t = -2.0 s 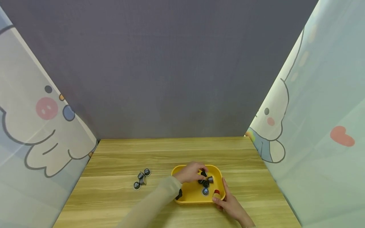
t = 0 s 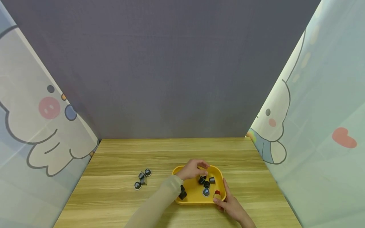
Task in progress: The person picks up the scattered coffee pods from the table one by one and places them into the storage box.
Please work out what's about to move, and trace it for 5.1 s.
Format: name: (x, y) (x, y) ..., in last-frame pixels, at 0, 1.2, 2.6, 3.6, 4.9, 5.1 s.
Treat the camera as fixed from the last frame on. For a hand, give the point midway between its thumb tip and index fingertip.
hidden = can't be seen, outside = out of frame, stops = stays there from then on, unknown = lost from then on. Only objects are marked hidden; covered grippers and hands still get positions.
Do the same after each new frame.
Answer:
left hand: (209, 173) (201, 167) (154, 167) (137, 176) (134, 187) (134, 187)

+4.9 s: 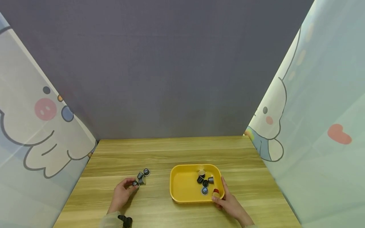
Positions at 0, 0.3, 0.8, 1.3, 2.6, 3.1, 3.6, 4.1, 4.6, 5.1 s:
gray coffee pod: (136, 184) (136, 184) (135, 183) (134, 181) (150, 171) (173, 177) (189, 185) (200, 183) (209, 184) (210, 182)
left hand: (133, 187) (133, 187) (133, 186) (130, 183) (149, 174) (173, 181) (191, 190) (202, 189) (212, 190) (213, 187)

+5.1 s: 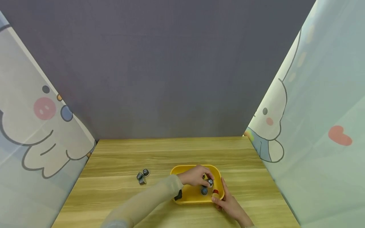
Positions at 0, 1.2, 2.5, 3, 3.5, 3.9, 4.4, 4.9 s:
left hand: (213, 188) (212, 186) (195, 174) (171, 168) (148, 163) (137, 162) (137, 172) (139, 178)

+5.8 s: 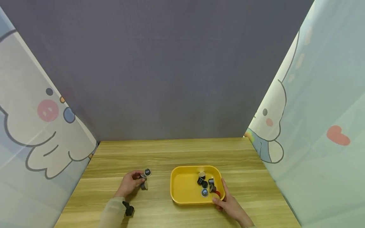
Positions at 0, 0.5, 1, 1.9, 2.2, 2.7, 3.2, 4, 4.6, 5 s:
gray coffee pod: (142, 176) (140, 174) (141, 170) (144, 163) (147, 163) (153, 160) (167, 161) (186, 166) (194, 168) (196, 170)
left hand: (141, 181) (139, 178) (139, 173) (143, 166) (145, 166) (152, 163) (167, 164) (187, 170) (196, 173) (198, 175)

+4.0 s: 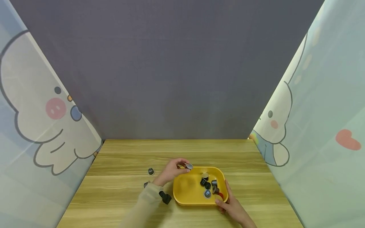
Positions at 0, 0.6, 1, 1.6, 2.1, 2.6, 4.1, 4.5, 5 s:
gray coffee pod: (189, 167) (197, 168) (199, 171) (200, 175) (191, 178) stops
left hand: (190, 171) (199, 174) (201, 176) (202, 180) (203, 181) (203, 180) (187, 168) (171, 162) (153, 162)

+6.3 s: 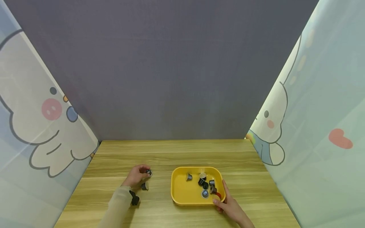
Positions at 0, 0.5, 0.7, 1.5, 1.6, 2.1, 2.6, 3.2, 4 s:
gray coffee pod: (149, 173) (148, 173) (148, 171) (147, 166) (147, 166) (148, 164) (150, 163) (157, 166) (175, 174)
left hand: (147, 176) (146, 176) (146, 175) (145, 169) (145, 168) (146, 166) (148, 165) (156, 168) (175, 176)

